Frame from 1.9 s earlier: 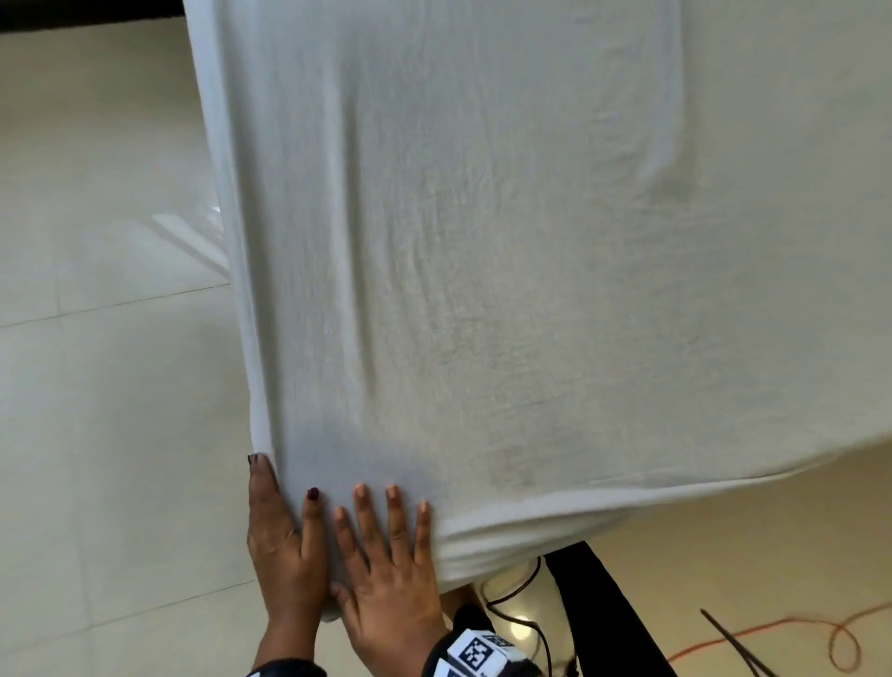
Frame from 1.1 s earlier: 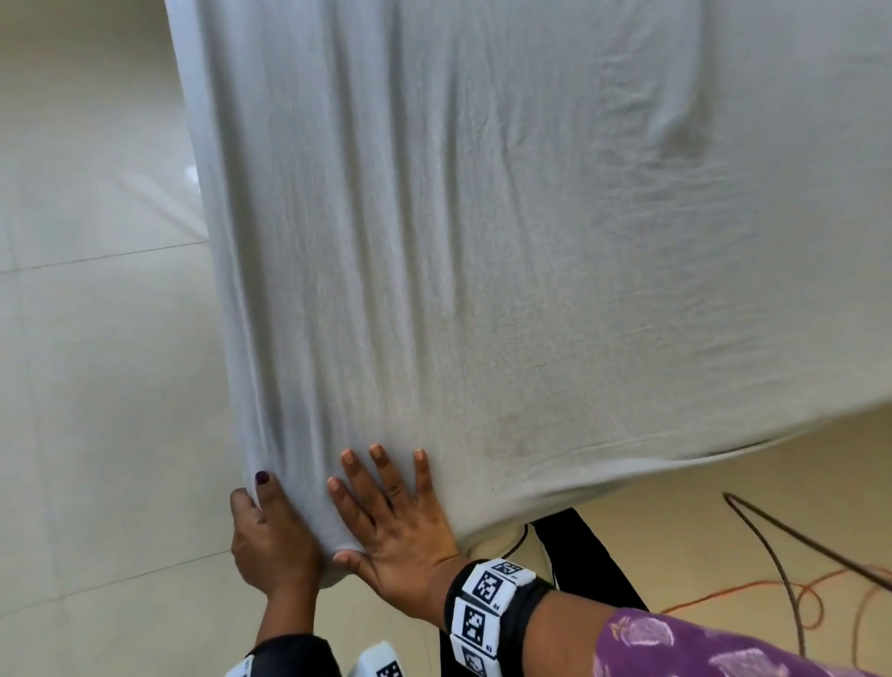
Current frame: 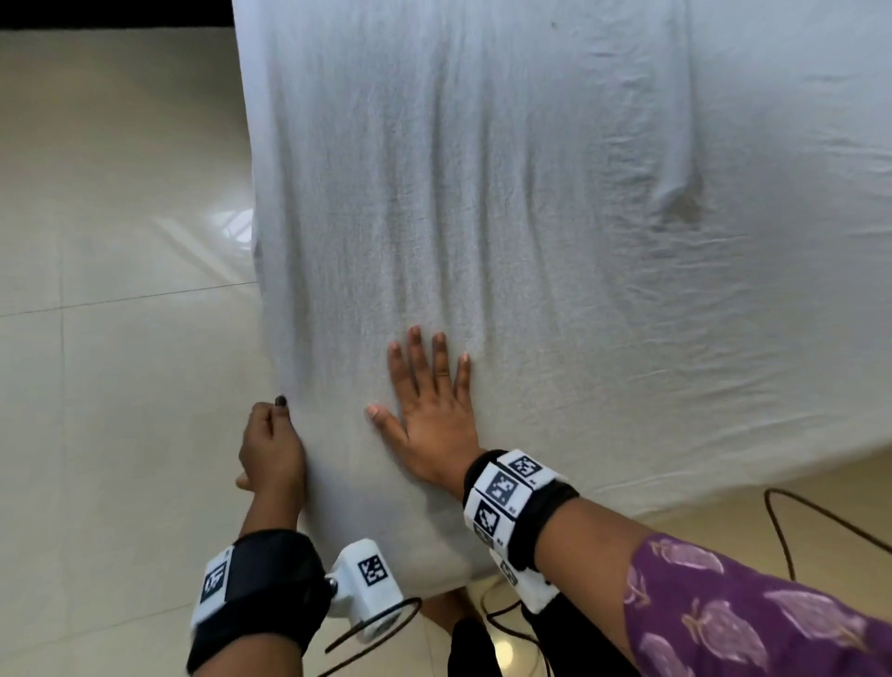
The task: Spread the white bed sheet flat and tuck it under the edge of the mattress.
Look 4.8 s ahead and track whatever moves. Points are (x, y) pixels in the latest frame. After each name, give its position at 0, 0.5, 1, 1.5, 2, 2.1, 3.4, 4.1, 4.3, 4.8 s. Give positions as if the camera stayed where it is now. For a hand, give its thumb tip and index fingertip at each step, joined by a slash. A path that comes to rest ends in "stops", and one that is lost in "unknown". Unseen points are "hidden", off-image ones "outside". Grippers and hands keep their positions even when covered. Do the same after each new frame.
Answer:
white bed sheet: (557, 258) (546, 263) (553, 239) (575, 186) (528, 185) (514, 187) (539, 96) (537, 44) (536, 54) (554, 44)
left hand: (265, 403)/(279, 424) (252, 383)/(261, 393) (224, 312)/(234, 334) (266, 210)/(260, 234) (259, 207)/(256, 230) (259, 203)/(257, 227) (243, 3)/(239, 32) outside outside outside
right hand: (372, 406)/(397, 343) (324, 440)/(342, 369) (269, 386)/(269, 330) (444, 245)/(469, 208) (299, 263)/(342, 221) (316, 252)/(369, 214) (349, 106)/(389, 92) (415, 6)/(458, 7) (388, 7)/(431, 6) outside

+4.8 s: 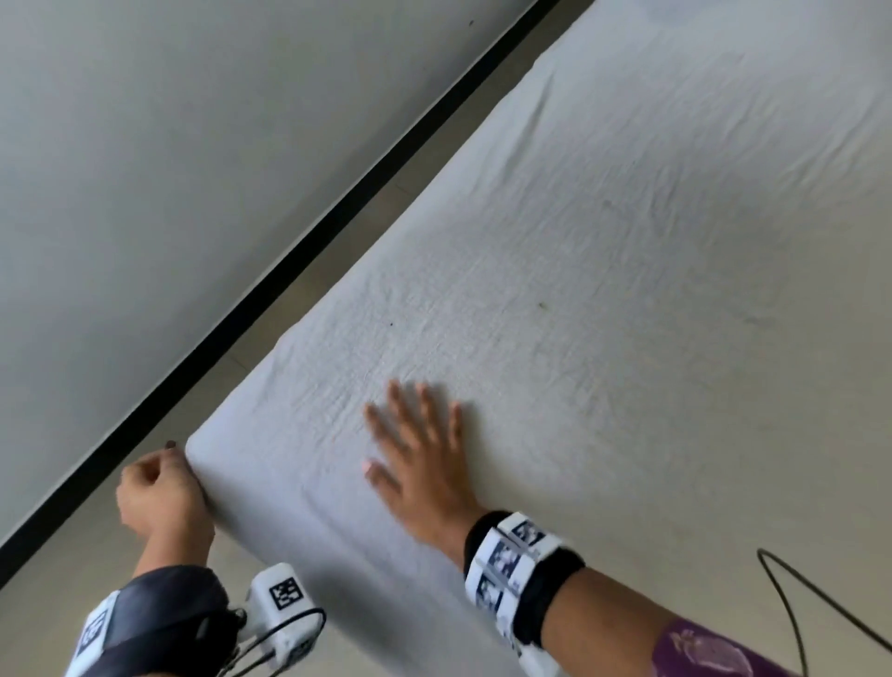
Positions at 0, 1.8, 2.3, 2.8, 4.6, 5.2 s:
white bed sheet: (613, 356) (656, 303) (642, 339) (626, 379) (483, 447) (463, 445)
right hand: (376, 449)/(381, 392) (382, 460)/(420, 411) unknown

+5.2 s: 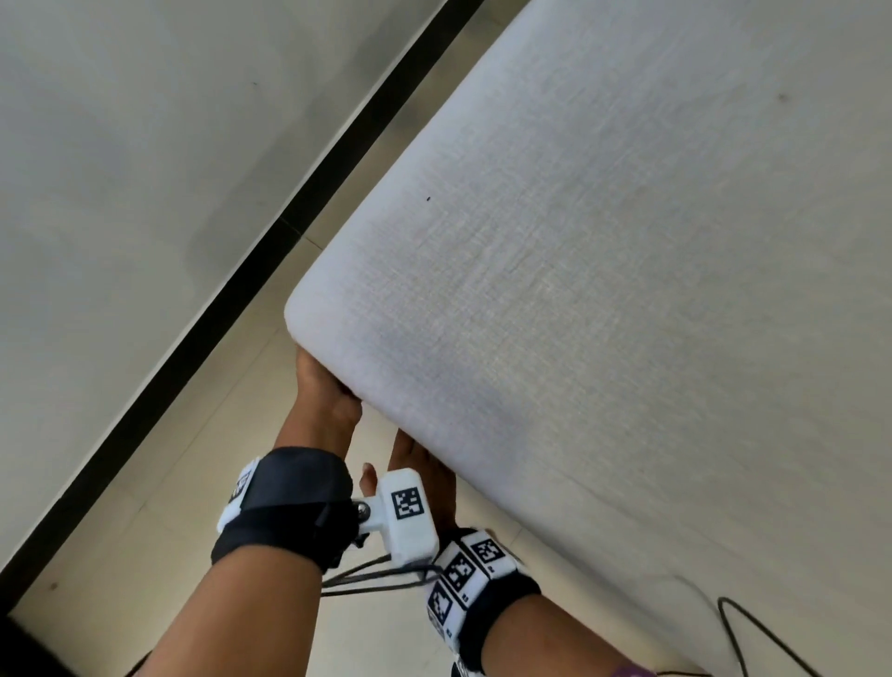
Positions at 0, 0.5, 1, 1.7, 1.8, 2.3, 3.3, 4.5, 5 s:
white bed sheet: (648, 307) (653, 316) (673, 323) (744, 307) (742, 302) (744, 287) (707, 320) (720, 335) (765, 373)
left hand: (335, 306)/(356, 312) (335, 313)/(350, 317) (320, 312)/(335, 324) (415, 435)/(453, 417) (415, 416)/(459, 388) (450, 460)/(474, 454) (502, 494)/(533, 460) (572, 554)/(598, 516) (615, 590)/(648, 568)
right hand: (382, 437)/(404, 420) (390, 541)/(418, 462) (426, 556)/(443, 478) (444, 443)/(434, 343) (443, 450)/(431, 344) (471, 482)/(447, 364) (499, 512)/(462, 392) (609, 618)/(522, 537) (644, 643)/(600, 520)

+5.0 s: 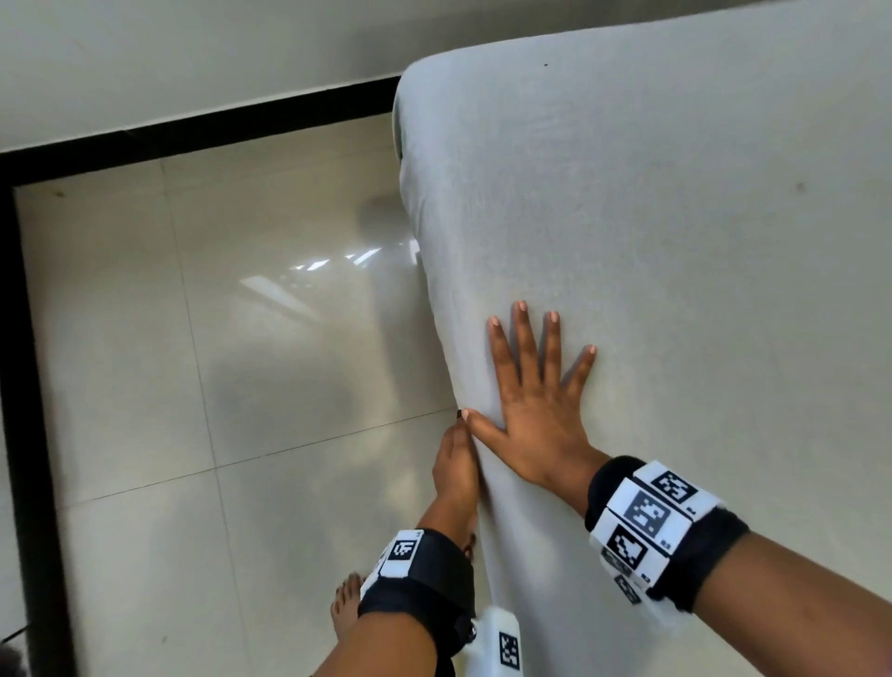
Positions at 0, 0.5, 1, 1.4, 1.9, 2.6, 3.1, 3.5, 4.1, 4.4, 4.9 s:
white bed sheet: (662, 300) (677, 271) (636, 206) (624, 158) (619, 158) (617, 163) (626, 164) (630, 162) (628, 175) (637, 174) (646, 175)
left hand: (464, 405)/(493, 424) (450, 367)/(462, 386) (390, 120)/(440, 155) (385, 109)/(445, 143) (408, 119)/(438, 149) (419, 104)/(442, 146) (406, 114)/(411, 115) (422, 70)/(450, 127) (414, 88)/(416, 115) (373, 82)/(401, 145) (400, 102)/(427, 135)
right hand: (465, 409)/(497, 322) (465, 362)/(494, 285) (449, 193)/(483, 120) (421, 138)/(446, 83) (423, 146)/(440, 92) (418, 153)/(434, 97) (424, 148)/(434, 90) (420, 147)/(435, 92) (429, 138)/(433, 89) (437, 144)/(440, 86) (431, 151)/(436, 78)

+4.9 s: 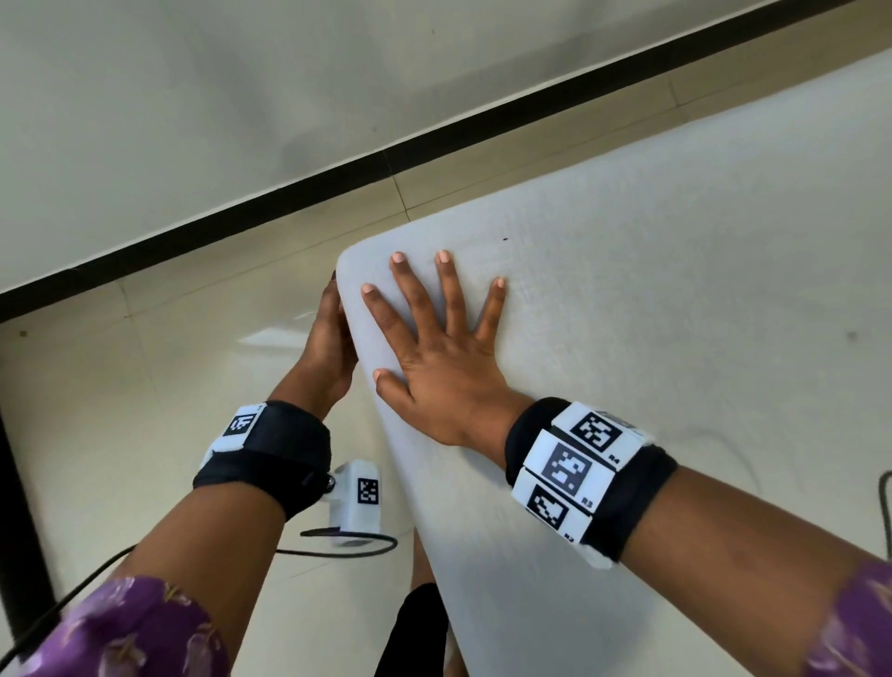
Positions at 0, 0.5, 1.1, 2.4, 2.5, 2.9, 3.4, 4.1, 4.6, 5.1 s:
white bed sheet: (648, 349) (719, 416) (688, 417) (699, 466) (703, 464) (714, 504) (733, 541) outside outside outside
left hand: (341, 272)/(382, 284) (387, 452)/(422, 459) (389, 439)/(437, 448) (427, 538)/(463, 550) (428, 538)/(443, 547) (459, 610)/(496, 615) (457, 604)/(474, 593) outside outside outside
right hand: (378, 362)/(371, 276) (424, 487)/(431, 397) (422, 515)/(440, 414) (440, 601)/(431, 514) (442, 610)/(433, 515) (469, 675)/(462, 563) outside/(475, 581) outside outside outside

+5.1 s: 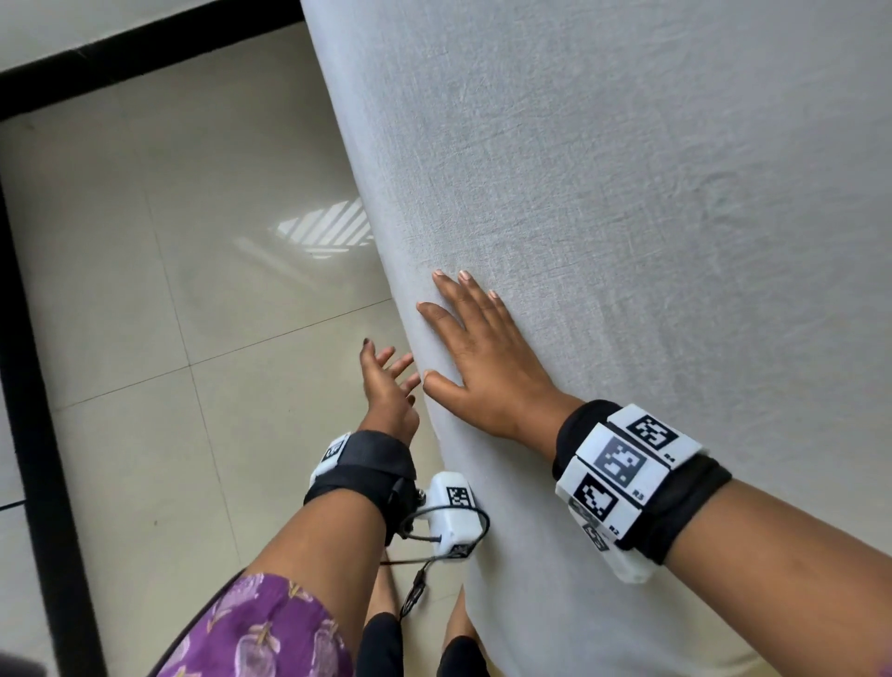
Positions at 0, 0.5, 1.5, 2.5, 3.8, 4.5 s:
white bed sheet: (634, 265) (650, 307) (668, 352) (713, 459) (709, 439) (708, 440)
left hand: (374, 339)/(407, 351) (428, 401)/(469, 408) (452, 478)/(495, 480) (477, 564)/(514, 574) (515, 586)/(534, 574) (505, 599)/(514, 601)
right hand: (426, 368)/(419, 302) (466, 416)/(451, 342) (488, 489)/(472, 391) (529, 629)/(506, 543) (560, 646)/(519, 564) (576, 654)/(523, 571)

